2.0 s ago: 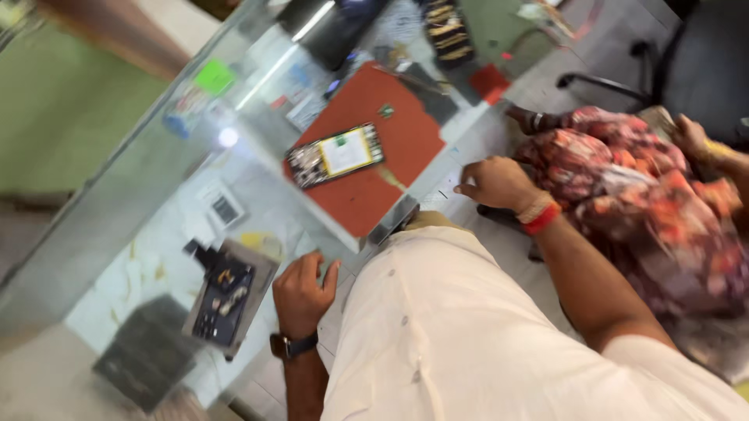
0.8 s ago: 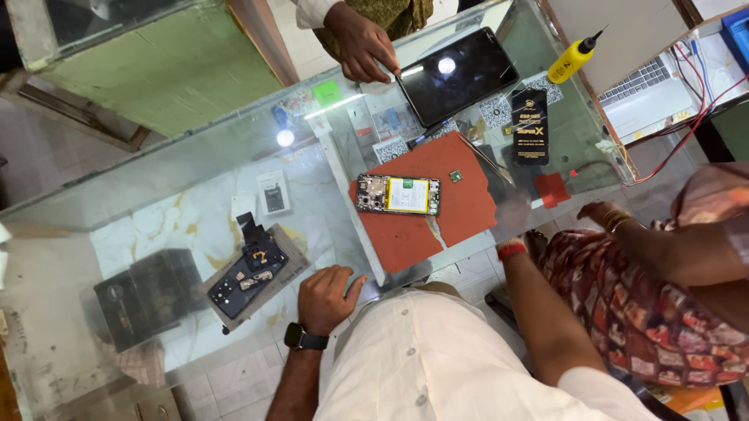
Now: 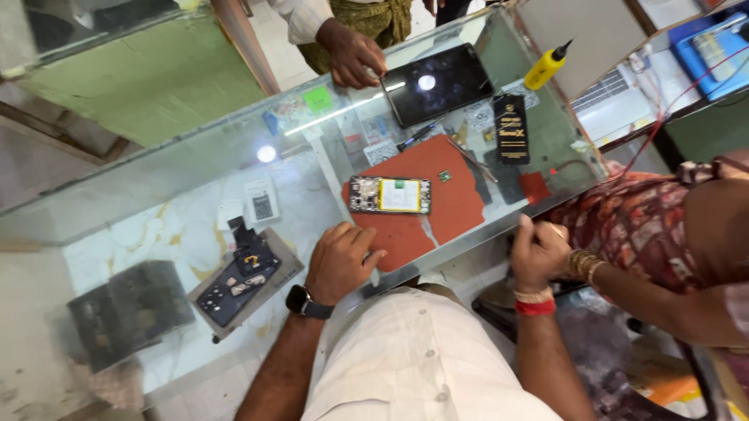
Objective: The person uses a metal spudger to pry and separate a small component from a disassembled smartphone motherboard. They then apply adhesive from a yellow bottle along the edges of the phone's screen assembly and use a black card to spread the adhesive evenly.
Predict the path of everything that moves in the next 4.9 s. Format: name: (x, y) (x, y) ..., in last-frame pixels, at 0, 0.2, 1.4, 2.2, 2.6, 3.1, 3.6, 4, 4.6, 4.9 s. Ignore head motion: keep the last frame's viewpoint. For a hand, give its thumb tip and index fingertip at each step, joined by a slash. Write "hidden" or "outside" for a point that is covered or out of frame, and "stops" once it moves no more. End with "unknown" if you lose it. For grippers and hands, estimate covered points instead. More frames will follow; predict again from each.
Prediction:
disassembled smartphone with cracked screen: (390, 195) (390, 195) (397, 174) (394, 172) (393, 169) (395, 162) (400, 161) (402, 153) (397, 154) (395, 158)
metal tweezers: (474, 160) (474, 160) (494, 127) (525, 131) (504, 143) (500, 128) (490, 136) (489, 128) (489, 131) (490, 139)
left hand: (382, 252)/(373, 233) (398, 241)/(397, 218) (431, 166)/(419, 144) (427, 156)/(421, 146) (424, 155)/(420, 146) (428, 154)/(430, 143) (419, 164)/(421, 137) (389, 179)/(390, 131) (432, 156)/(428, 137) (422, 146)/(429, 140)
right hand: (524, 215)/(531, 241) (503, 182)/(512, 190) (489, 131)/(498, 121) (502, 120)/(506, 119) (486, 126)/(487, 121) (500, 123)/(503, 117) (496, 131)/(501, 133) (479, 129)/(490, 117) (484, 130)/(487, 117) (498, 132)/(501, 131)

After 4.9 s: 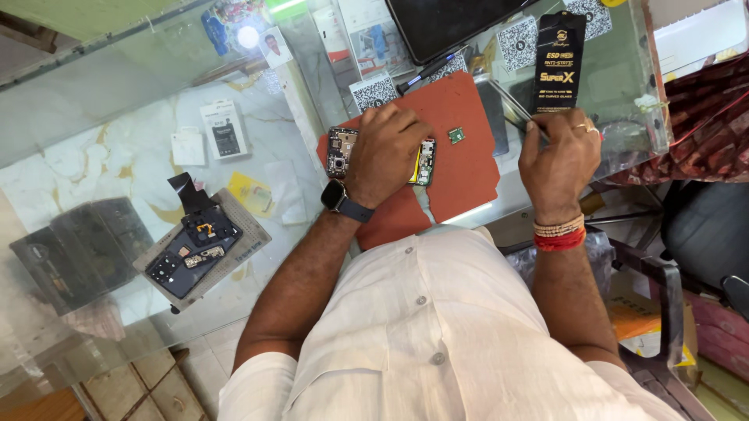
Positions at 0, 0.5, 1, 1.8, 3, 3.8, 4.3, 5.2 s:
disassembled smartphone with cracked screen: (380, 157) (371, 158) stops
metal tweezers: (518, 109) (534, 143) (504, 155) (460, 149) (449, 158) (447, 163) (434, 176) (427, 196)
left hand: (420, 142)/(430, 135) (410, 149)/(419, 141) (406, 146)/(415, 140) stops
right hand: (532, 123)/(537, 123) (539, 127)/(542, 139) (479, 155)/(491, 141) (440, 149)/(454, 141) (433, 152)/(443, 150) (431, 153)/(448, 155) (421, 162)/(433, 164) (416, 171)/(421, 177)

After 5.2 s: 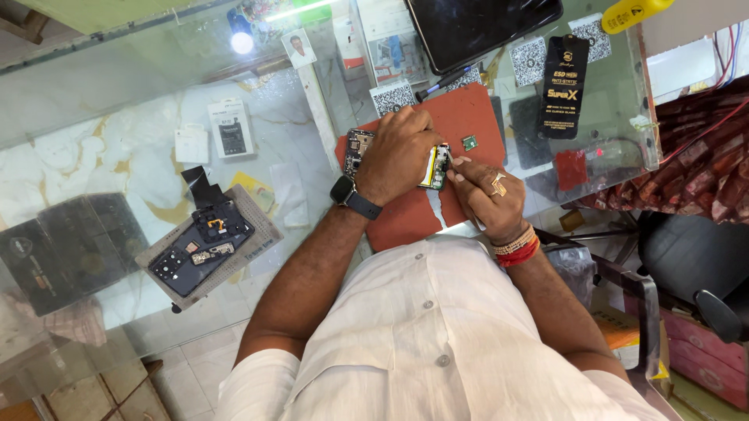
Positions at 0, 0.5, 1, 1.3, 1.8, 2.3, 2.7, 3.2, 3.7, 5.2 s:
metal tweezers: (468, 196) (469, 197) (466, 197) (466, 196) (465, 197) (531, 152) (574, 127) (556, 88) (532, 104) (532, 104)
left hand: (434, 148)/(442, 144) (430, 150)/(437, 148) (434, 149)/(442, 145) (434, 147)/(441, 143) (434, 148)/(443, 143) (441, 153)/(455, 141) (440, 167)/(451, 153) (365, 220)/(364, 207) (376, 254)/(376, 244) (175, 376)/(149, 366)
right hand: (451, 174)/(458, 179) (447, 172)/(455, 178) (450, 175)/(460, 177) (453, 177)/(456, 174) (453, 172)/(460, 179) (538, 135)/(555, 143) (588, 127)/(599, 119) (579, 111)/(588, 115) (523, 158)/(526, 150) (389, 267)/(440, 247)

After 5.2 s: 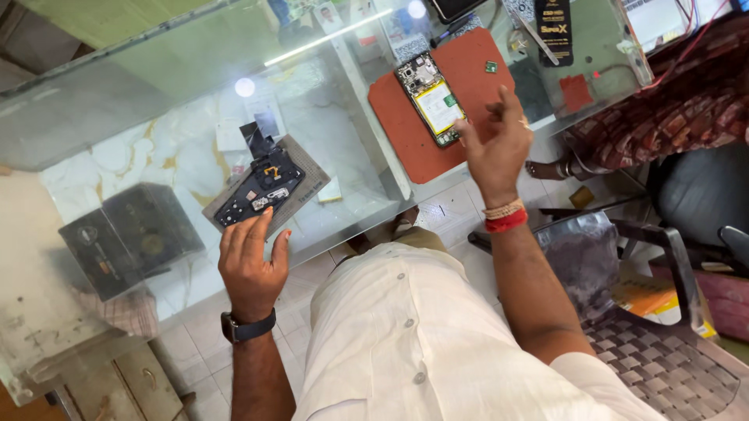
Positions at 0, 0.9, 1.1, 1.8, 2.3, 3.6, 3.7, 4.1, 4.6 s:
disassembled smartphone with cracked screen: (432, 99) (432, 99) (432, 99) (438, 96) (436, 102) (413, 81) (415, 82) (406, 85) (391, 85)
left hand: (286, 230)/(269, 210) (392, 180)/(384, 175) (406, 148)/(401, 137) (462, 70)/(437, 37) (459, 68)/(436, 20) outside outside (392, 4)/outside outside
right hand: (455, 124)/(499, 88) (507, 128)/(515, 104) (469, 118)/(508, 73) (475, 105)/(496, 55) (481, 73)/(480, 69) (455, 59)/(472, 22) (458, 62)/(483, 22) (456, 74)/(475, 39) (516, 40)/(533, 23)

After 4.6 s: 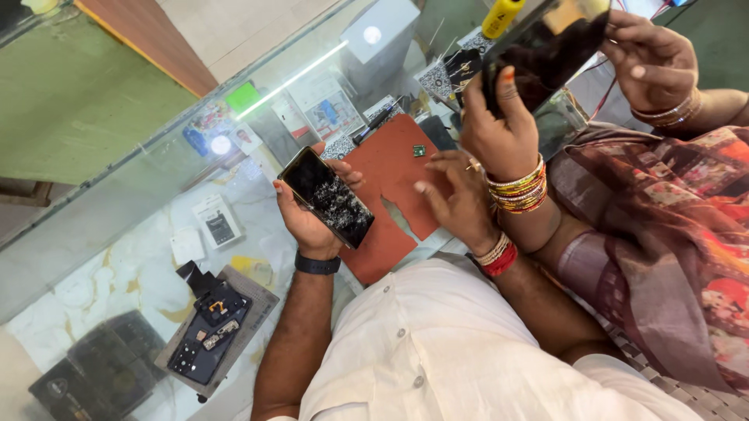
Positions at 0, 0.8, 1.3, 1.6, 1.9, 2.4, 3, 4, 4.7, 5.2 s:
disassembled smartphone with cracked screen: (326, 198) (351, 188) (358, 167) (354, 180) (327, 197) (334, 202) (338, 193) (323, 182) (321, 177) (320, 175)
small green circuit board: (418, 151) (428, 144) (258, 304) (239, 316) (222, 327) stops
yellow squeeze bottle: (502, 16) (502, 16) (502, 16) (502, 16) (502, 16) (502, 16) (512, 5) (372, 206) (367, 201) (366, 202)
left hand: (272, 183)/(320, 144) (300, 167)/(349, 150) (301, 157)/(341, 138) (289, 173)/(333, 147) (263, 182)/(315, 150) (274, 182)/(330, 147) (269, 188)/(304, 157) (265, 190)/(285, 151) stops
right hand: (420, 183)/(433, 166) (419, 152)/(426, 145) (247, 322)/(240, 316) (220, 328)/(203, 323) (251, 282)/(225, 273) (506, 76)/(526, 58) (487, 4)/outside (358, 225)/(350, 191) (351, 222)/(342, 188) (347, 224)/(334, 187)

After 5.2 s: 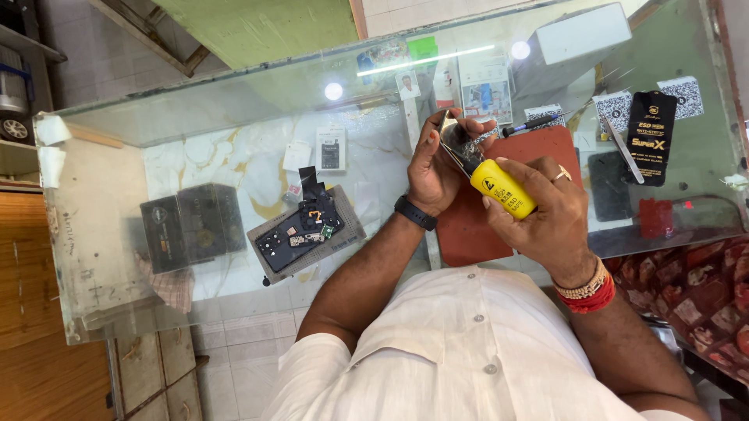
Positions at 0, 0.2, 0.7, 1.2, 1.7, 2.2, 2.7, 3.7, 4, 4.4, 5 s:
disassembled smartphone with cracked screen: (465, 149) (464, 149) (466, 148) (469, 151) (471, 153) (470, 156) (470, 159) (467, 160) (466, 161) (465, 164) (468, 179)
yellow squeeze bottle: (503, 189) (503, 191) (505, 196) (509, 205) (515, 217) (521, 224) (525, 233) (535, 244) (535, 252) (541, 258) (543, 206)
left hand: (432, 132)/(458, 113) (433, 133)/(457, 113) (434, 133)/(456, 114) (434, 133)/(457, 112) (433, 134)/(455, 114) (429, 133)/(452, 113) (429, 134)/(451, 115) (423, 132)/(448, 115) (423, 134)/(448, 117) (421, 135)/(449, 118) (434, 136)/(484, 132)
right hand: (490, 198)/(502, 160) (488, 198)/(501, 162) (489, 203)/(504, 167) (499, 210)/(512, 174) (507, 221)/(521, 186) (512, 229)/(526, 193) (517, 237)/(533, 202) (526, 249)/(542, 215) (526, 258)/(544, 223) (531, 264)/(550, 231) (540, 218)/(562, 181)

